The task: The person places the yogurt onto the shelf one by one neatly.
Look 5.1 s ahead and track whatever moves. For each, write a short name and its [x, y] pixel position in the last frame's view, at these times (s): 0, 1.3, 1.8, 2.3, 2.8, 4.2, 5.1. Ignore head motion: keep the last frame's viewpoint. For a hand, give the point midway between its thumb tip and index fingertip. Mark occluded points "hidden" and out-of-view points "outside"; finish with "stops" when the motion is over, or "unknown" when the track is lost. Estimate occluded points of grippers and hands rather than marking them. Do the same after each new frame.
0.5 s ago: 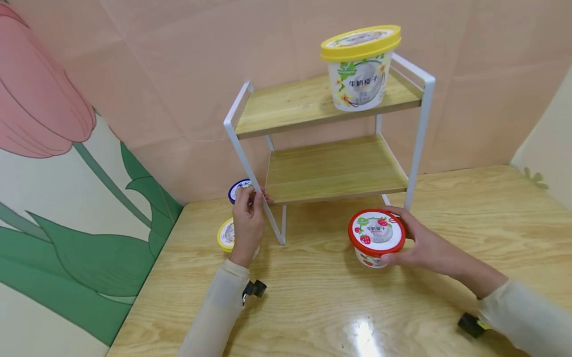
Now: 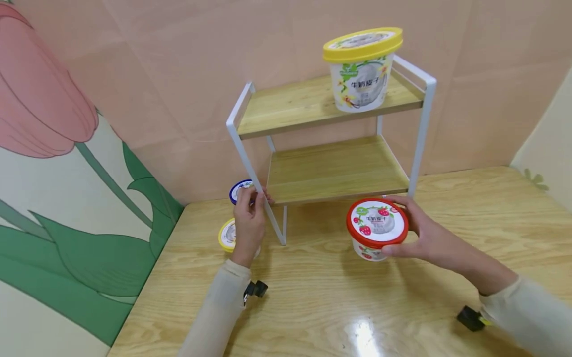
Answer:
red-lidded yogurt cup: [376, 229] [375, 184] [373, 182] [369, 178] [367, 173] [361, 164] [359, 163]
right hand: [393, 223] [393, 173] [393, 171] [390, 169] [386, 162] [383, 153] [387, 155]

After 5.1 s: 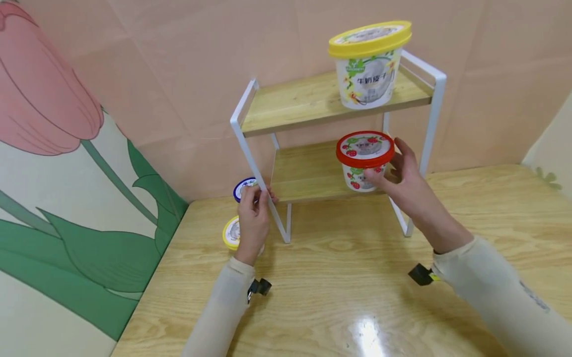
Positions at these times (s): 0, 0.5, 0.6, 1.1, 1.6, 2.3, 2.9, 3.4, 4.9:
yellow-lidded yogurt cup: [236, 236] [236, 236] [236, 236] [236, 236] [236, 236] [236, 236] [236, 236] [244, 237] [248, 253]
left hand: [280, 190] [280, 190] [279, 190] [279, 190] [280, 190] [279, 190] [252, 216] [252, 227] [255, 247]
right hand: [394, 153] [414, 179] [423, 183] [431, 182] stops

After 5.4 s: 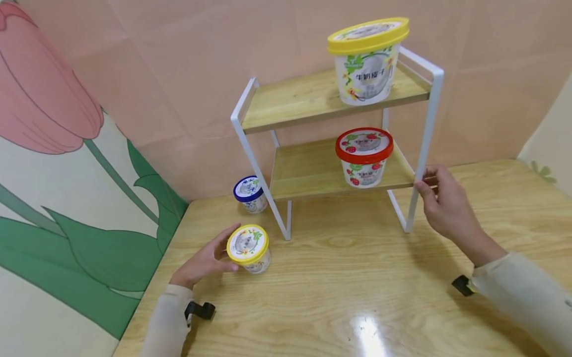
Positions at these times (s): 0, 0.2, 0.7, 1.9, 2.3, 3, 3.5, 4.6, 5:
yellow-lidded yogurt cup: [249, 249] [248, 249] [249, 250] [260, 250] [265, 248] [276, 247] [284, 247] [296, 245] [305, 246]
left hand: [251, 244] [250, 244] [253, 245] [264, 245] [269, 244] [280, 244] [287, 244] [299, 241] [308, 243]

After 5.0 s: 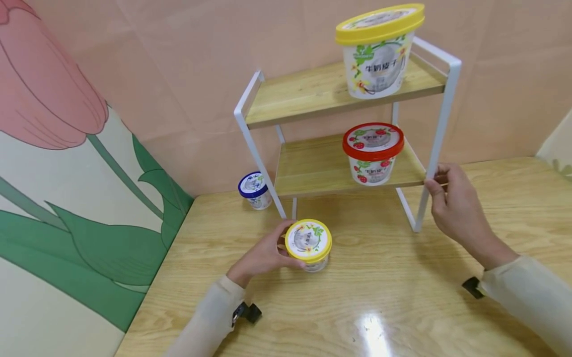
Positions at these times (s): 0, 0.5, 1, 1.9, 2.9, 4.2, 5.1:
yellow-lidded yogurt cup: [309, 246] [319, 247] [320, 247] [321, 248] [311, 234] [292, 213] [287, 202]
left hand: [313, 242] [322, 241] [324, 240] [326, 242] [316, 229] [293, 206] [289, 194]

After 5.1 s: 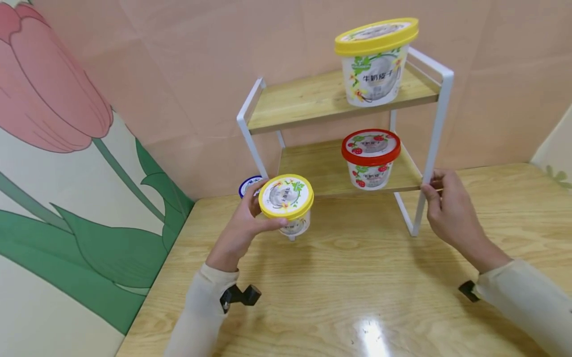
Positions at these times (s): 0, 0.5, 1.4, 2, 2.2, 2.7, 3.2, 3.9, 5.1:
yellow-lidded yogurt cup: [288, 205] [285, 199] [279, 191] [273, 179] [273, 175] [268, 163] [269, 154] [274, 122] [282, 90]
left hand: [289, 197] [287, 192] [281, 182] [275, 169] [275, 163] [267, 149] [267, 138] [268, 107] [283, 73]

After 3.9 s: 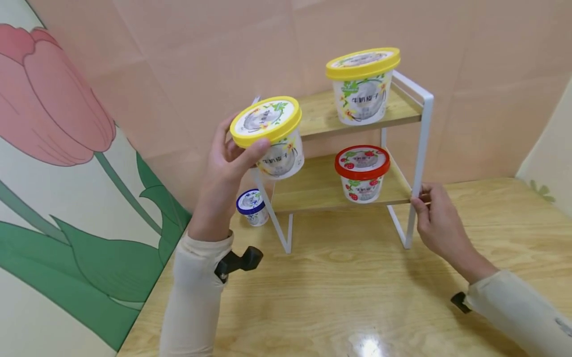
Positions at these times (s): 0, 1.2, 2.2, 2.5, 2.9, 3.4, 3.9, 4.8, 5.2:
yellow-lidded yogurt cup: [271, 138] [276, 109] [282, 103] stops
left hand: [265, 124] [279, 93] [282, 86] [280, 87] [278, 88] [267, 87] [255, 137] [246, 192] [243, 195]

